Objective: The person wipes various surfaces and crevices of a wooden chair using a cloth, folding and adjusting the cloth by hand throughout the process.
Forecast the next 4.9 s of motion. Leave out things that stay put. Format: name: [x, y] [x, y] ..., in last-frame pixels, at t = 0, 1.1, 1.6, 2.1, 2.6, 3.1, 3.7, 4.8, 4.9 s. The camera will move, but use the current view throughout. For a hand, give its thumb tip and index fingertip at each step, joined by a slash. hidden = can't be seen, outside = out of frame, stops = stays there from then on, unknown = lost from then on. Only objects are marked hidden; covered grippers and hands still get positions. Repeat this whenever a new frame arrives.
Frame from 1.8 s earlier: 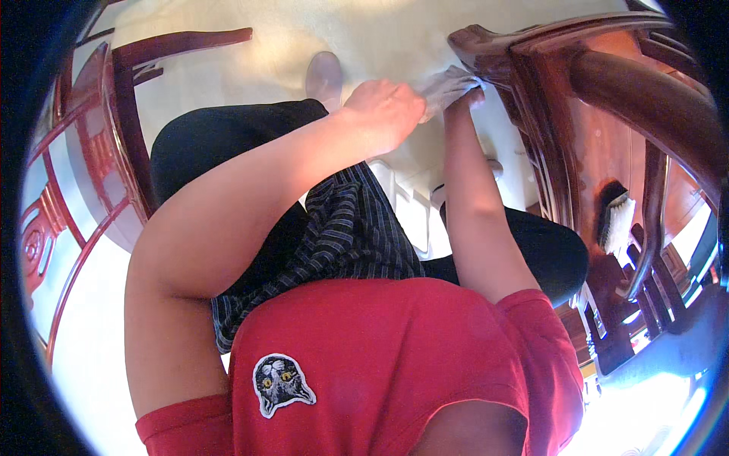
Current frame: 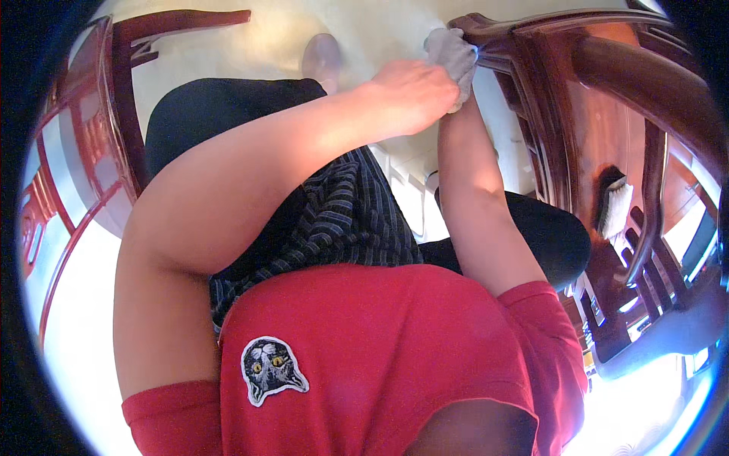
grey cleaning cloth: [452, 59] [448, 83] [450, 86] [438, 86] [452, 91] [450, 68] [448, 72] [404, 101] [407, 103]
left hand: [423, 100]/[430, 99] [369, 125]/[383, 120] [362, 132]/[379, 122] [354, 125]/[372, 116] [369, 118]/[382, 114] [378, 112]/[387, 110] [384, 107]/[389, 105] [382, 109]/[381, 101] [387, 103]/[386, 92]
right hand: [462, 42]/[462, 38] [429, 45]/[442, 44] [449, 47]/[456, 49] [478, 66]/[477, 58] [492, 65]/[476, 55] [497, 47]/[489, 41] [481, 53]/[472, 51] [452, 63]/[453, 60] [446, 71]/[449, 67]

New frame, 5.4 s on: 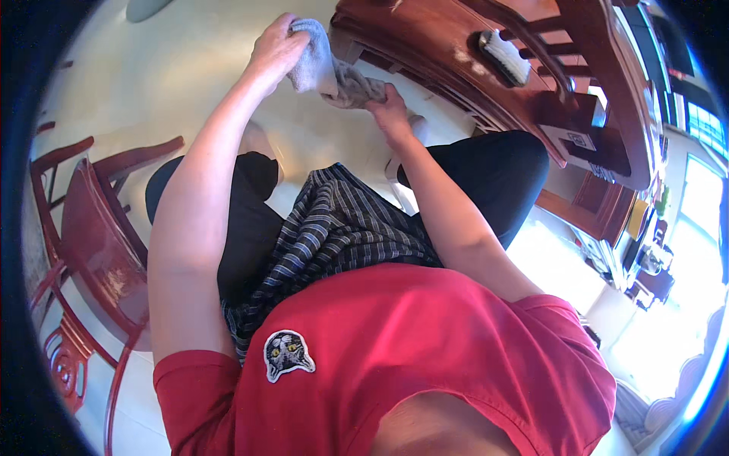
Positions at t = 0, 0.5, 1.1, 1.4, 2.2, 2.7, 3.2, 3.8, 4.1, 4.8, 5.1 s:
grey cleaning cloth: [328, 75] [395, 97] [350, 74] [320, 66] [400, 101] [447, 126] [457, 132] [378, 100] [362, 92] [307, 81] [303, 64]
left hand: [307, 35]/[306, 26] [364, 122]/[370, 114] [338, 98]/[345, 89] [325, 75]/[329, 65] [374, 106]/[379, 96] [428, 141]/[430, 125] [444, 146]/[447, 130] [332, 67]/[336, 52] [264, 50]/[280, 37] [255, 36]/[274, 26] [223, 35]/[244, 28]
right hand: [368, 99]/[375, 88] [432, 80]/[431, 76] [384, 46]/[374, 47] [351, 29]/[343, 35] [447, 87]/[442, 92] [500, 121]/[494, 127] [454, 130]/[455, 127] [423, 108]/[421, 101] [440, 94]/[421, 86] [341, 133]/[352, 87] [336, 126]/[331, 96]

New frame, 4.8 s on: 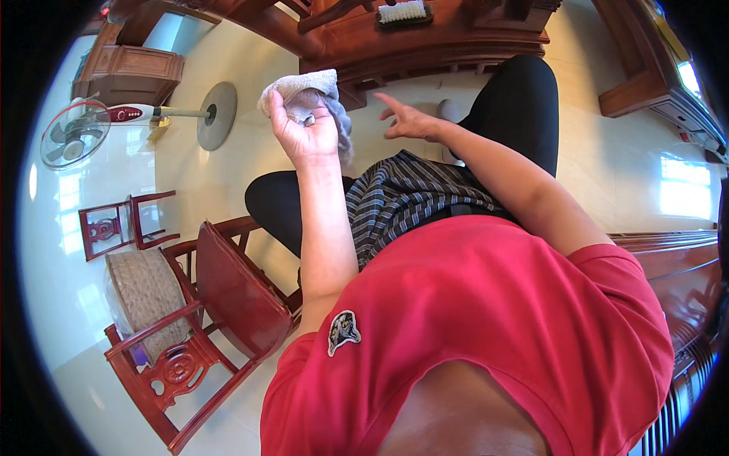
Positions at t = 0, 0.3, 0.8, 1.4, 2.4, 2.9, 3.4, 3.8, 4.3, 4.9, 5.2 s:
grey cleaning cloth: [310, 100] [317, 99] [314, 107] [393, 113] [483, 86] [474, 95] [455, 85] [371, 104] [310, 119] [277, 162] [306, 137]
left hand: [268, 94]/[277, 86] [257, 102]/[266, 95] [241, 113]/[249, 110] [371, 96]/[364, 93] [468, 73]/[461, 66] [447, 91]/[441, 85] [424, 81]/[417, 74] [337, 103]/[329, 100] [270, 120]/[266, 119] [243, 144]/[241, 146] [263, 128]/[263, 128]
right hand: [387, 133]/[379, 101] [374, 127]/[363, 112] [393, 96]/[387, 95] [449, 78]/[450, 73] [539, 59]/[540, 67] [501, 71]/[505, 66] [487, 56]/[489, 49] [428, 57]/[423, 61] [365, 72]/[372, 78] [317, 118]/[316, 117] [366, 121]/[364, 118]

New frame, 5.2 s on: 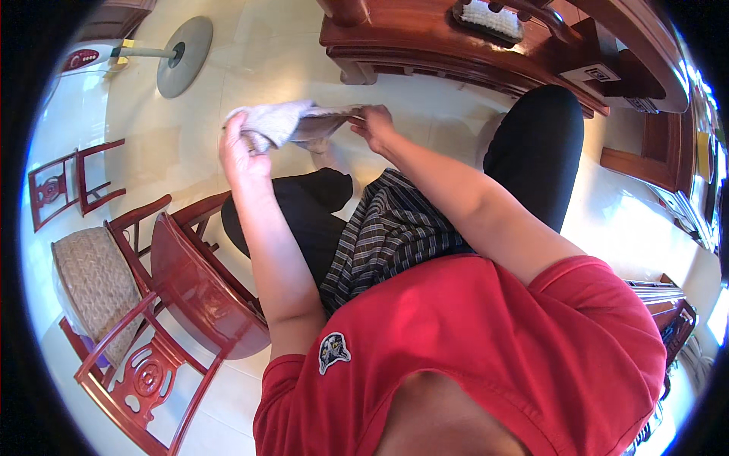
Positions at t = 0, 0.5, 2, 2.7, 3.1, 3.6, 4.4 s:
grey cleaning cloth: [290, 123] [355, 123] [359, 114] [318, 136] [323, 147] [332, 136] [326, 136]
scrub brush with white bristles: [489, 22] [489, 22] [489, 22] [489, 22] [489, 22] [460, 14] hidden
left hand: [241, 112]/[239, 109] [373, 90]/[364, 83] [372, 94]/[364, 85] [325, 125]/[304, 114] [309, 133]/[298, 125] [316, 127]/[306, 118] [308, 128]/[297, 118]
right hand: [360, 109]/[357, 104] [429, 81]/[420, 76] [391, 92]/[385, 88] [356, 133]/[332, 128] [407, 72]/[405, 52] [457, 38]/[463, 33] [414, 66]/[410, 45]

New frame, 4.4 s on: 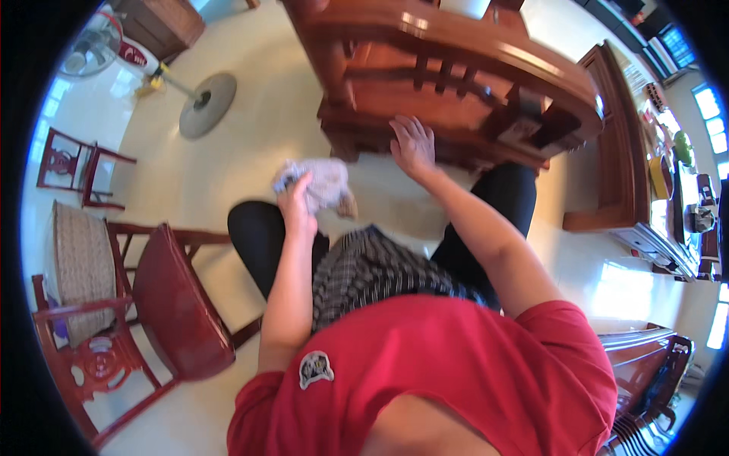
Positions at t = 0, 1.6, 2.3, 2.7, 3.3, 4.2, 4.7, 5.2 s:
grey cleaning cloth: [319, 185] [265, 212] [161, 169] [161, 108] [228, 5] outside outside outside
left hand: [307, 174]/[299, 166] [268, 202]/[265, 207] [160, 161]/[162, 173] [157, 105]/[159, 113] [222, 2]/[223, 9] outside outside outside

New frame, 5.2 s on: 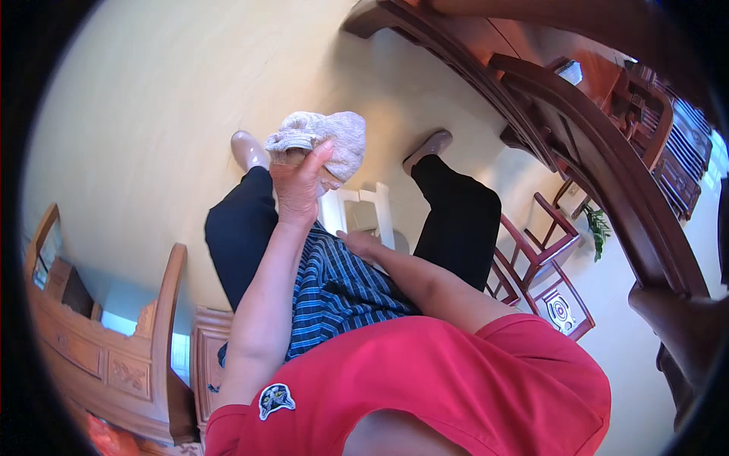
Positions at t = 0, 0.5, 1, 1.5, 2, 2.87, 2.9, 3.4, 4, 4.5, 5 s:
grey cleaning cloth: [321, 141] [343, 172] [351, 193] [390, 205] [453, 162] [460, 209] [469, 206] [485, 177] [499, 185] [499, 163] [497, 176]
small white stool: [359, 213] [348, 222] [346, 216] [343, 208] [340, 199] hidden hidden hidden [440, 269] stops
left hand: [329, 146]/[313, 128] [352, 172]/[336, 142] [388, 186]/[369, 143] [408, 206]/[395, 171] [471, 160]/[471, 133] [471, 206]/[474, 186] [471, 203]/[475, 184] [441, 142]/[442, 114] [474, 180]/[474, 171] [495, 186]/[494, 172] [487, 198]/[483, 189]
right hand: [337, 231]/[348, 240] [339, 234]/[345, 238] [351, 205]/[354, 199] [343, 196]/[342, 187] [359, 190]/[356, 184] [502, 207]/[487, 185] [507, 210]/[496, 187] [536, 201]/[531, 189] [545, 190]/[540, 175] [541, 145]/[542, 136] [508, 128]/[522, 128]

